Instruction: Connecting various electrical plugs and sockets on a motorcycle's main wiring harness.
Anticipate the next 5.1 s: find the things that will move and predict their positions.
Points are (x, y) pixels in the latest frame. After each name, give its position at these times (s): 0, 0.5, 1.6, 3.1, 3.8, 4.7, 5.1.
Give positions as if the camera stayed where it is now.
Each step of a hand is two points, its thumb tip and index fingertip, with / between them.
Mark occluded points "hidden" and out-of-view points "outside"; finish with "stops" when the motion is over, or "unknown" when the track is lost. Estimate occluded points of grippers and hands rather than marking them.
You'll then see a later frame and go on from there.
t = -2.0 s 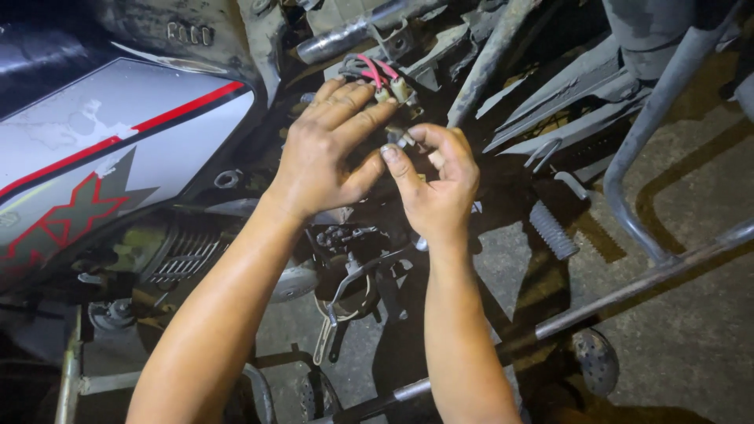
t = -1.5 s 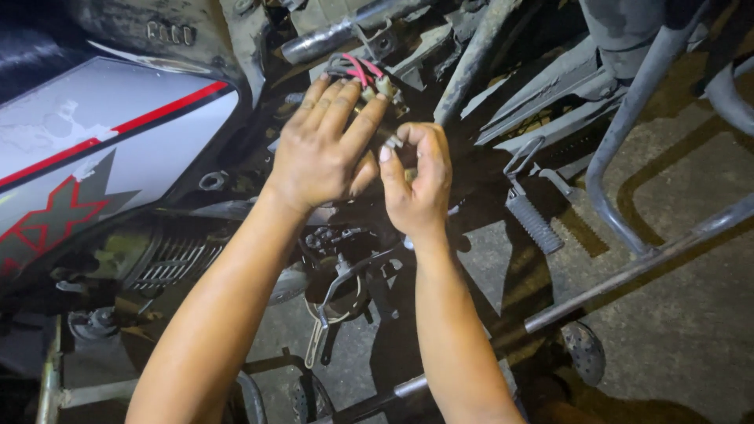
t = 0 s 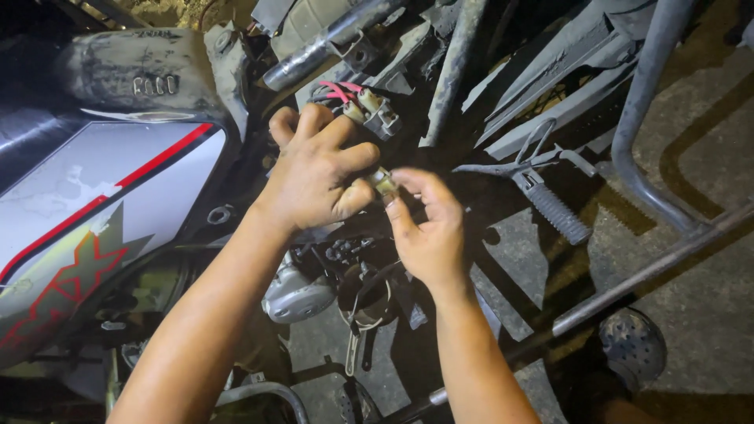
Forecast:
white plastic wire plug: (386, 190) (382, 182) (390, 170) (386, 169) (381, 173) (384, 164) (385, 159)
left hand: (367, 183)/(364, 172) (363, 185)/(364, 175) (369, 176)/(364, 168) (366, 166)/(357, 164) (363, 168)/(355, 163) (367, 160)/(355, 161) (370, 159)/(354, 159)
right hand: (390, 195)/(400, 169) (385, 191)/(395, 153) (394, 178)/(396, 176) (388, 175)/(387, 177) (390, 184)/(384, 183) (394, 169)/(386, 182) (395, 179)/(395, 185)

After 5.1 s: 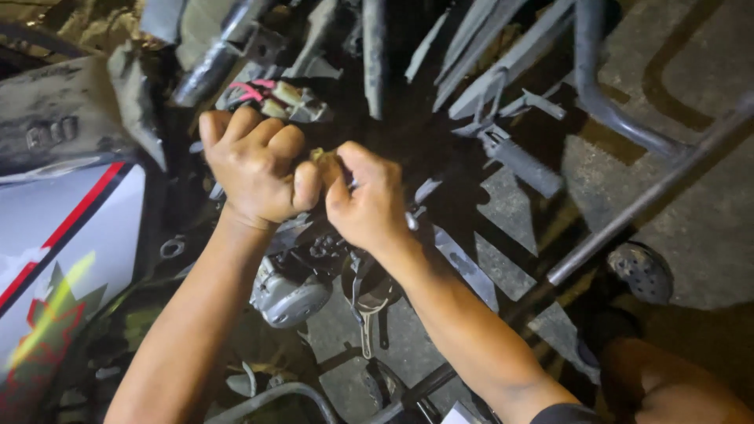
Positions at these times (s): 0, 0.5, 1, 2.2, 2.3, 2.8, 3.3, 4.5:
white plastic wire plug: (322, 158) (331, 177) (348, 194) (340, 188) (341, 189) (330, 185) (324, 180) (327, 174)
wiring harness with black rubber boot and socket: hidden (305, 168) (292, 175) (297, 176) (292, 181) (299, 178) (304, 179) hidden
left hand: (306, 161)/(291, 164) (297, 171)/(295, 164) (289, 177)/(294, 165) (293, 179)/(295, 169) (291, 182)/(292, 176) (301, 181)/(293, 178) (306, 180)/(299, 175) (317, 177)/(300, 173)
right hand: (338, 176)/(338, 183) (337, 193)/(336, 181) (351, 203)/(341, 184) (349, 198)/(337, 185) (350, 197)/(338, 184) (338, 194)/(330, 187) (335, 188)/(331, 183) (339, 173)/(330, 178)

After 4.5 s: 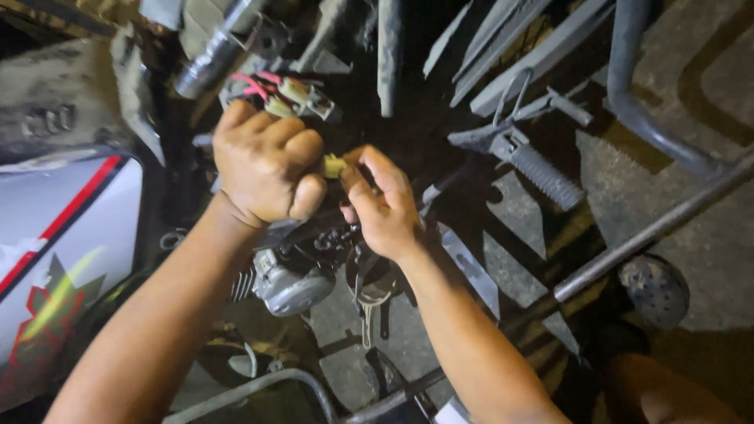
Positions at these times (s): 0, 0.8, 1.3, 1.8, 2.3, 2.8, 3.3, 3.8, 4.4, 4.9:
wiring harness with black rubber boot and socket: hidden hidden hidden (296, 176) (289, 158) (291, 155) (292, 151) (290, 154) hidden hidden
small connector with blue wire: hidden hidden hidden (369, 208) (358, 212) hidden hidden hidden (400, 213) (400, 213)
left hand: (322, 171)/(305, 165) (316, 162)/(301, 155) (311, 159)/(297, 155) (312, 196)/(298, 155) (319, 213)/(292, 186) (331, 200)/(305, 160) (330, 182)/(323, 152) (316, 176)/(315, 141) (320, 190)/(325, 157) (328, 186)/(324, 152)
right hand: (345, 167)/(337, 171) (337, 163)/(355, 184) (330, 161)/(345, 179) (356, 220)/(357, 190) (361, 222)/(356, 202) (353, 190)/(356, 172) (354, 180)/(356, 181) (342, 187)/(347, 155) (343, 172)/(343, 156) (335, 182)/(337, 173)

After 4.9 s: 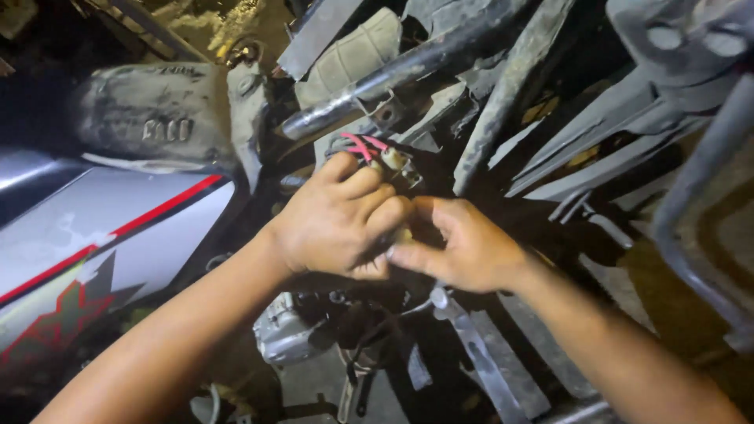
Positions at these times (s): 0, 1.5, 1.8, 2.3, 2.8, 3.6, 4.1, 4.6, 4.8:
white plastic wire plug: (404, 237) (412, 226) (413, 228) (406, 232) (399, 235) (405, 236) (394, 241) (384, 245) (385, 247)
small connector with blue wire: (438, 296) (438, 296) (438, 296) (438, 296) (438, 296) (438, 296) (419, 297) (413, 300) hidden
left hand: (392, 252)/(391, 218) (391, 245)/(407, 215) (402, 244)/(400, 218) (393, 246)/(388, 225) (390, 248)/(390, 215) (386, 254)/(385, 230) (377, 257)/(380, 235) (369, 257)/(376, 233) (360, 269)/(373, 231)
right hand: (393, 247)/(394, 239) (402, 242)/(411, 239) (402, 245)/(408, 241) (399, 248)/(401, 250) (398, 248)/(411, 236) (388, 255)/(386, 258) (391, 255)/(390, 264) (388, 258)/(402, 265) (387, 259)/(408, 261)

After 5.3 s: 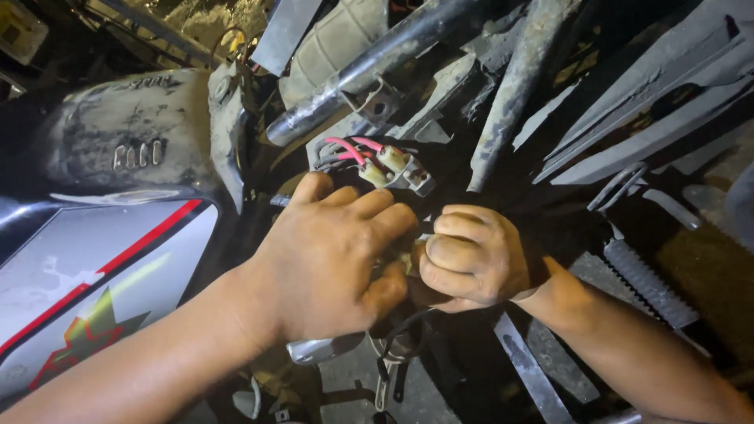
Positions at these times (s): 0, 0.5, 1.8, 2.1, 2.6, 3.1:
white plastic wire plug: (408, 264) (408, 263) (423, 254) (424, 258) hidden hidden
right hand: (418, 293)/(427, 263) (426, 267)/(420, 247) (430, 251)/(424, 247) (429, 247)/(439, 248) (435, 261)/(447, 260) (430, 259)/(444, 263)

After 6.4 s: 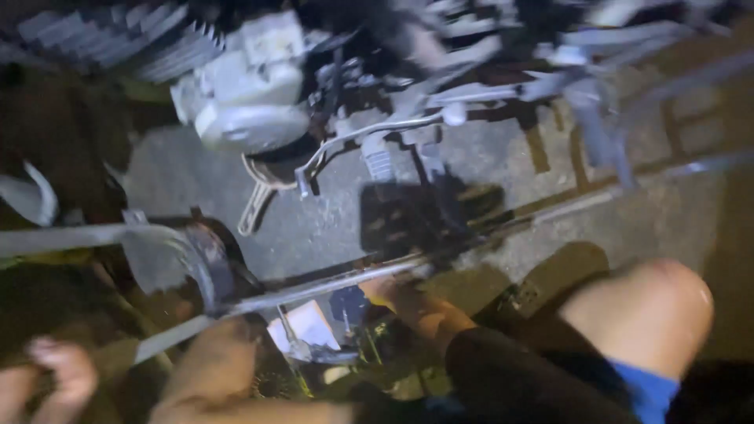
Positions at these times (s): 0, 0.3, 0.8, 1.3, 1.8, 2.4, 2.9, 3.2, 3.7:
small connector with blue wire: hidden outside outside outside outside outside stops
small green and black screwdriver: hidden (395, 294) outside (581, 20) (562, 1) hidden hidden hidden outside
left hand: (27, 353)/(44, 380) (53, 278)/(51, 302) (578, 55)/outside outside outside outside outside outside outside
right hand: (373, 286)/(374, 270) (413, 301)/(407, 294) outside outside outside outside outside outside outside

